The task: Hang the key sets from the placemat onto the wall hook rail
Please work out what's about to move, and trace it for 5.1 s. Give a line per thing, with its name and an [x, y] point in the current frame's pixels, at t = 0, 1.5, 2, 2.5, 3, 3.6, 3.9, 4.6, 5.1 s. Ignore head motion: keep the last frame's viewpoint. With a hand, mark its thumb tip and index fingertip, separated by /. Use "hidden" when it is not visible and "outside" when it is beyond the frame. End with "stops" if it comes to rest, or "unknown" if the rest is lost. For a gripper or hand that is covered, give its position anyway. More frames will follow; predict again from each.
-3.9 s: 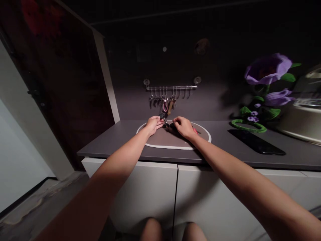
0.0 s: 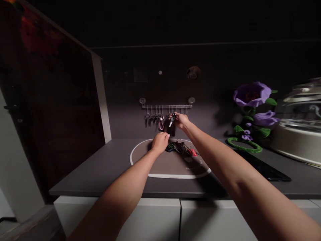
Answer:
left hand: [169, 135]/[170, 139] [170, 137]/[171, 138] [173, 145]/[173, 146] [173, 153]/[174, 154] [174, 152]/[172, 154] [174, 151]/[172, 151] [174, 150]/[172, 151] [169, 142]/[168, 145] [167, 136]/[167, 140]
right hand: [174, 113]/[175, 112] [174, 119]/[175, 117] [178, 123]/[180, 120] [183, 134]/[183, 130] [185, 139]/[185, 135] [183, 139]/[183, 135] [184, 139]/[183, 135] [185, 139]/[183, 137] [184, 139]/[182, 138]

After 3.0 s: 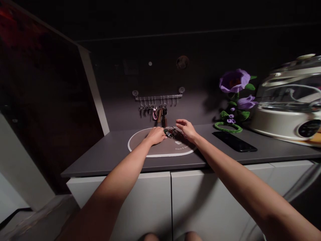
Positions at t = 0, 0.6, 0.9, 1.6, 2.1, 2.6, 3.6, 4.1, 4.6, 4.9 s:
small key ring with dark keys: hidden hidden hidden hidden hidden hidden [165, 123] [165, 124] [173, 121] [177, 120]
left hand: [167, 137]/[165, 139] [167, 136]/[166, 137] [167, 135]/[166, 137] [162, 129]/[161, 132] [160, 124]/[161, 127] [157, 119]/[159, 122] [153, 114]/[155, 115] [151, 115]/[154, 114] [154, 122]/[155, 120] [161, 125]/[163, 126]
right hand: [176, 125]/[176, 121] [174, 125]/[174, 122] [175, 125]/[175, 122] [176, 125]/[175, 124] [175, 125]/[174, 125] [175, 125]/[173, 125] [168, 127]/[167, 126] [169, 125]/[168, 126] [176, 118]/[175, 119] [180, 116]/[179, 117]

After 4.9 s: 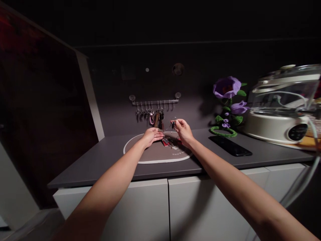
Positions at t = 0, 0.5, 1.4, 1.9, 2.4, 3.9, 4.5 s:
small key ring with dark keys: [174, 125] [176, 121] [166, 112] [166, 113] stops
key bunch with green carabiner and red tag: [166, 142] [166, 142] [166, 142] [166, 142] [166, 142] [163, 139] [160, 134]
left hand: [158, 130]/[160, 130] [168, 136]/[170, 137] [158, 129]/[161, 131] [156, 129]/[159, 130] [158, 132]/[160, 131] [159, 133]/[161, 132] [159, 126]/[160, 126]
right hand: [176, 121]/[176, 122] [176, 119]/[178, 118] [166, 107]/[167, 108] [167, 110]/[167, 110] [167, 113]/[168, 112] [168, 132]/[165, 131] [166, 129]/[165, 128]

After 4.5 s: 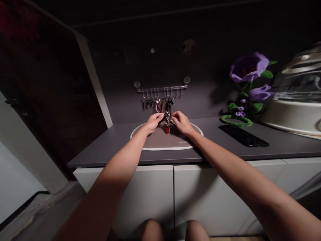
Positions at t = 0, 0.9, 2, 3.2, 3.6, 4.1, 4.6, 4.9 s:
key bunch with green carabiner and red tag: [167, 123] [167, 118] [175, 119] [177, 103] [177, 103] stops
left hand: [165, 115]/[167, 114] [164, 111]/[165, 112] [170, 117]/[170, 117] [165, 117]/[167, 121] [165, 117]/[167, 121] [166, 118]/[168, 122] [169, 120]/[170, 125] [171, 123]/[173, 126]
right hand: [173, 117]/[172, 117] [172, 115]/[171, 116] [177, 107]/[177, 111] [178, 91]/[178, 93] [179, 94]/[178, 95] [178, 94]/[178, 97] [183, 104]/[185, 100] [186, 118]/[186, 117]

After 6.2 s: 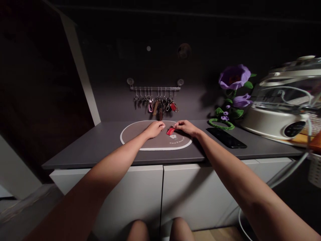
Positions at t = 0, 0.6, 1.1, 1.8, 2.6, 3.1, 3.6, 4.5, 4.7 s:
key with red tag: [171, 131] [174, 125] [179, 115] [180, 97] [178, 100] [175, 106] stops
left hand: [165, 126]/[166, 129] [165, 125]/[166, 128] [164, 125]/[165, 128] [164, 124]/[164, 126] [163, 123]/[163, 125] [165, 121]/[162, 110] [155, 135]/[142, 110] [141, 108]/[133, 101] [142, 101]/[137, 98]
right hand: [173, 127]/[174, 128] [175, 119]/[176, 120] [180, 106]/[180, 109] [178, 92]/[180, 94] [177, 96]/[178, 98] [178, 100]/[181, 96] [167, 132]/[176, 109] [175, 103]/[181, 97] [174, 99]/[177, 97]

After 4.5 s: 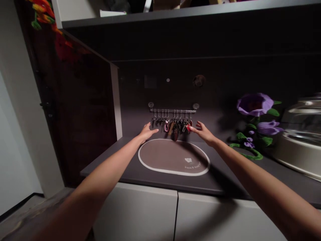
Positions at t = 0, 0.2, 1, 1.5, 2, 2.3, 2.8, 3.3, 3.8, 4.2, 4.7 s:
key set with dark brown strap: [176, 131] [176, 131] [176, 131] [173, 127] [174, 115] [173, 124] [170, 154] stops
key bunch with green carabiner and red tag: [184, 127] [184, 127] [181, 126] [179, 122] [179, 113] [177, 118] [172, 145] [174, 152] stops
key with red tag: [189, 128] [189, 128] [184, 123] [184, 123] [183, 114] [183, 119] [180, 138] [184, 145] [184, 146] [184, 147] hidden
key set with tan strap: [171, 129] [171, 129] [171, 128] [168, 123] [168, 112] [166, 119] [162, 145] stops
key set with pink loop: [167, 127] [167, 127] [168, 125] [166, 120] [164, 118] [163, 117] [160, 149] [157, 151] stops
bunch of small metal keys: [159, 123] [159, 123] [163, 122] [162, 119] [163, 110] [161, 116] [155, 143] [154, 145] hidden hidden hidden
left hand: [158, 129]/[151, 122] [159, 122]/[154, 119] [161, 114]/[168, 118] [159, 114]/[167, 116] [161, 106]/[168, 107] [159, 111]/[166, 114] [156, 138]/[157, 139] [153, 144]/[154, 137] [153, 133]/[149, 148] [149, 136]/[147, 150] [153, 132]/[151, 144]
right hand: [190, 127]/[196, 120] [189, 122]/[192, 120] [187, 117]/[180, 119] [186, 117]/[179, 118] [184, 112]/[181, 108] [183, 114]/[178, 114] [176, 141]/[177, 141] [184, 144]/[184, 143] [181, 134]/[185, 152] [189, 138]/[190, 155] [180, 134]/[181, 149]

